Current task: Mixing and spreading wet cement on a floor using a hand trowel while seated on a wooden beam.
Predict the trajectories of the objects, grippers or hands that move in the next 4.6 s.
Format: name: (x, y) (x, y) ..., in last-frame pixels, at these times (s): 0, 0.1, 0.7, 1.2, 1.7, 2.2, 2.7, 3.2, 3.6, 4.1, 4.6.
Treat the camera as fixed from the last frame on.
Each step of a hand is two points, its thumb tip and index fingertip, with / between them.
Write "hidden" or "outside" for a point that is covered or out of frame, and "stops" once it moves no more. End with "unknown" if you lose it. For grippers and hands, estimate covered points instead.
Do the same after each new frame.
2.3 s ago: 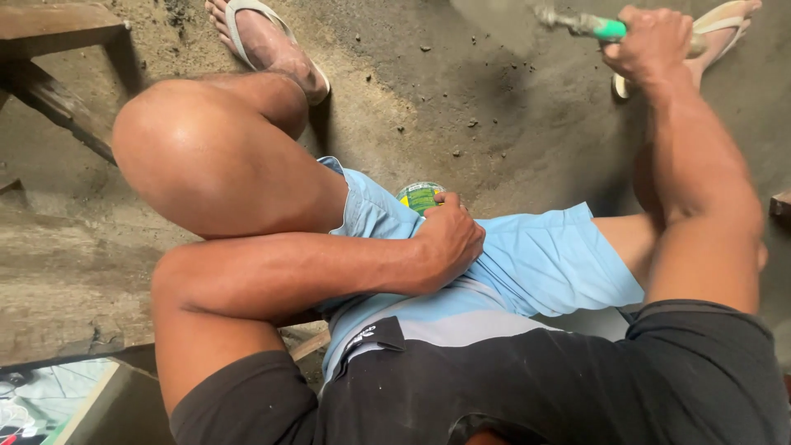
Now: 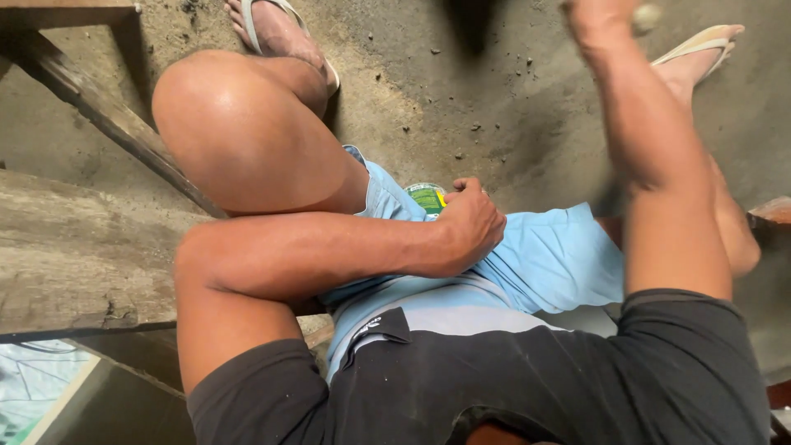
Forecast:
hand trowel with green handle: hidden hidden (518, 47) outside outside outside outside outside (557, 36) outside outside
left hand: (480, 228)/(476, 217) (482, 223)/(479, 214) (471, 227)/(468, 226) (474, 229)/(473, 227) (480, 222)/(483, 214) (483, 207)/(480, 203) (484, 224)/(482, 221) (477, 226)/(474, 222) (475, 230)/(471, 229) (474, 232)/(474, 229) (481, 231)/(472, 226)

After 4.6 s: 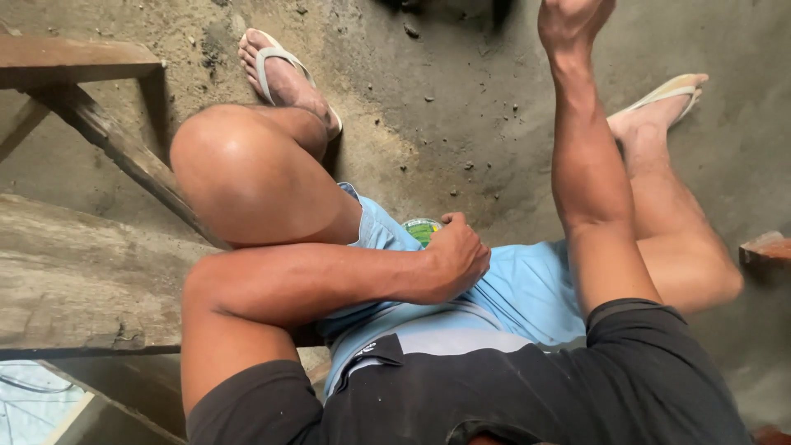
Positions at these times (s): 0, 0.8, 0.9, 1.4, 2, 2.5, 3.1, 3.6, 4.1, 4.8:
hand trowel with green handle: (516, 41) (585, 38) (595, 39) (577, 64) (560, 87) (503, 42) (449, 1) (527, 53) (489, 45) (440, 36)
left hand: (474, 258)/(466, 253) (469, 268)/(467, 265) (469, 266)/(467, 262) (474, 268)/(461, 267) (469, 275)/(466, 279) (470, 269)/(468, 268) (470, 263)/(472, 264) (467, 269)/(472, 272) (474, 266)/(474, 270) (472, 273)/(474, 276)
right hand: outside/(546, 11) (595, 42)/(586, 82) (602, 44)/(618, 85) (543, 37)/(582, 45) (569, 90)/(609, 98) (505, 52)/(543, 60) outside/(449, 7) (536, 60)/(544, 99) unknown

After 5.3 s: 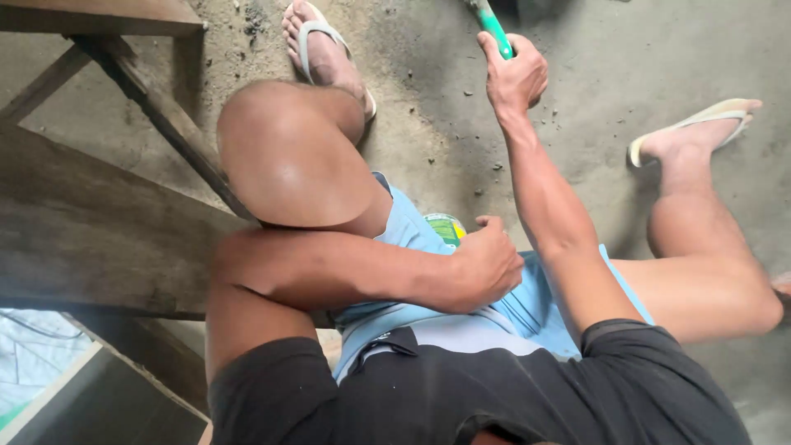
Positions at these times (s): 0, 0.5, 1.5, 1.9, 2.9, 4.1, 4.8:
hand trowel with green handle: (482, 10) outside outside (371, 33) (394, 40) outside outside
left hand: (496, 267)/(495, 269) (498, 269)/(499, 267) (486, 286)/(484, 282) (489, 285)/(484, 286) (489, 290)/(480, 288) (483, 278)/(479, 280) (486, 279)/(479, 277)
right hand: (482, 33)/(498, 51) outside/(457, 23) outside outside (380, 75)/(393, 81) (403, 1)/(418, 12) outside

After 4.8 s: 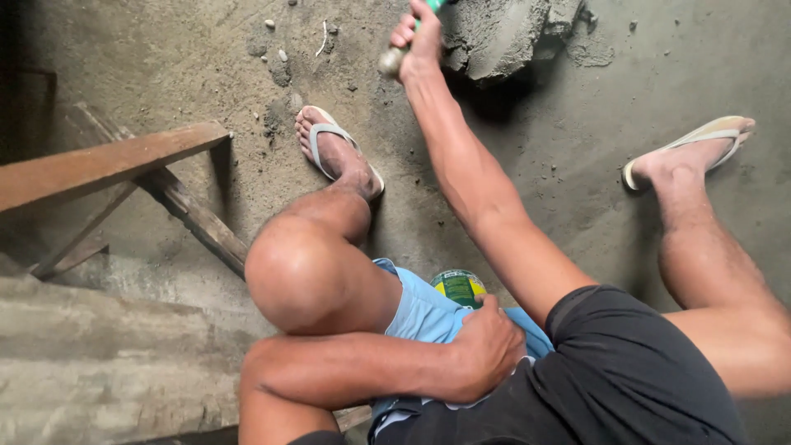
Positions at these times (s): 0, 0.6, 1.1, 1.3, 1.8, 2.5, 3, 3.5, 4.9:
hand trowel with green handle: (429, 7) (428, 74) (410, 30) (437, 42) (525, 115) (426, 97) (521, 84) (493, 150) (511, 135)
left hand: (504, 346)/(499, 342) (515, 362)/(511, 360) (505, 347)/(508, 334) (510, 331)/(507, 321) (503, 326)/(491, 324) (512, 332)/(502, 325) (522, 311)/(522, 307) (527, 314)/(517, 307) (533, 323)/(517, 317)
right hand: outside/(418, 15) (405, 118)/(417, 129) (396, 20)/(399, 30) (420, 34)/(427, 46) (501, 145)/(500, 161) (411, 140)/(422, 139) (506, 116)/(510, 126) (482, 191)/(491, 201) (488, 183)/(501, 190)

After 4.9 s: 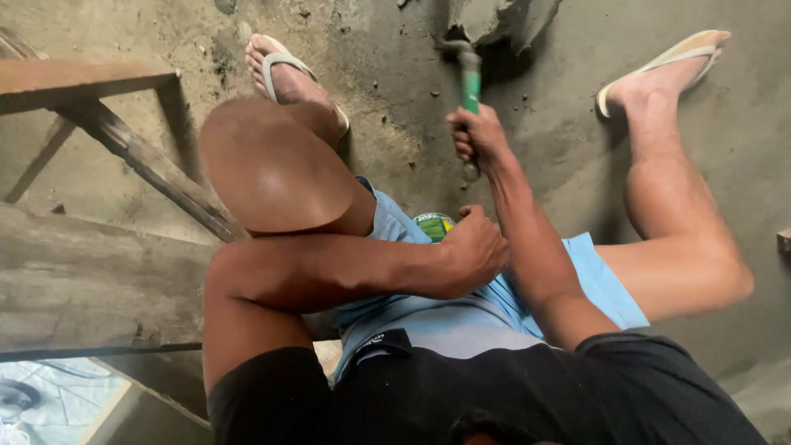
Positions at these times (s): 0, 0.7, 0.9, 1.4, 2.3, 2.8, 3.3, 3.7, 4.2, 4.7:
hand trowel with green handle: (470, 64) (454, 5) outside (398, 49) outside outside outside outside outside outside
left hand: (494, 254)/(481, 251) (490, 247)/(490, 241) (490, 249)/(500, 230) (491, 253)/(495, 238) (478, 260)/(479, 255) (490, 261)/(477, 258) (482, 245)/(472, 244) (475, 273)/(468, 266) (481, 275)/(474, 262) (477, 252)/(470, 240)
right hand: (450, 119)/(463, 125) (436, 20)/(449, 22) (473, 28)/(483, 41) (395, 100)/(410, 100) outside/(468, 14) outside outside (431, 19)/(437, 46) outside/(362, 2) outside

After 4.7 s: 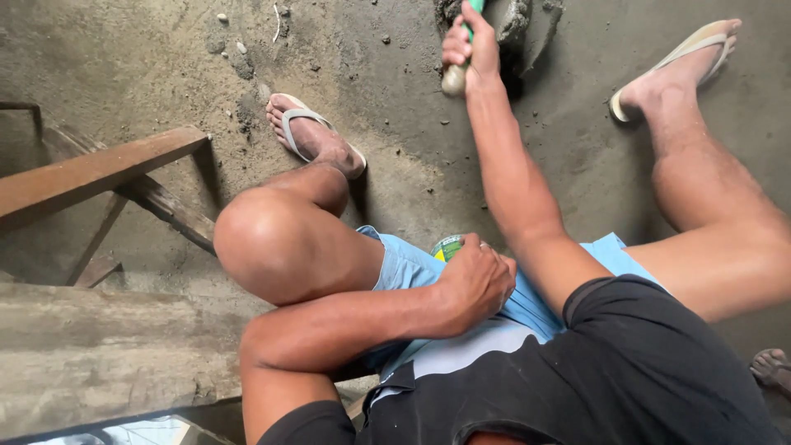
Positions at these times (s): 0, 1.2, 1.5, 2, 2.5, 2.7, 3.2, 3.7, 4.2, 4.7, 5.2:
hand trowel with green handle: (475, 9) (461, 30) (527, 56) (469, 135) (536, 89) (536, 99) (439, 74) (525, 98) (542, 134) (538, 126) (509, 133)
left hand: (500, 276)/(492, 264) (495, 280)/(498, 265) (492, 276)/(490, 267) (495, 265)/(491, 251) (504, 258)/(491, 245) (502, 264)/(488, 252) (498, 265)/(484, 256) (496, 255)/(489, 265) (502, 266)/(490, 269) (489, 276)/(485, 280) (498, 275)/(492, 269)
right hand: (463, 2)/(463, 21) (443, 32)/(454, 44) (521, 81)/(517, 99) (471, 171)/(487, 177) (520, 127)/(531, 139) (510, 146)/(521, 155) (429, 112)/(439, 118) (513, 139)/(522, 147) (554, 134)/(537, 171) (520, 156)/(529, 149) (510, 153)/(532, 154)

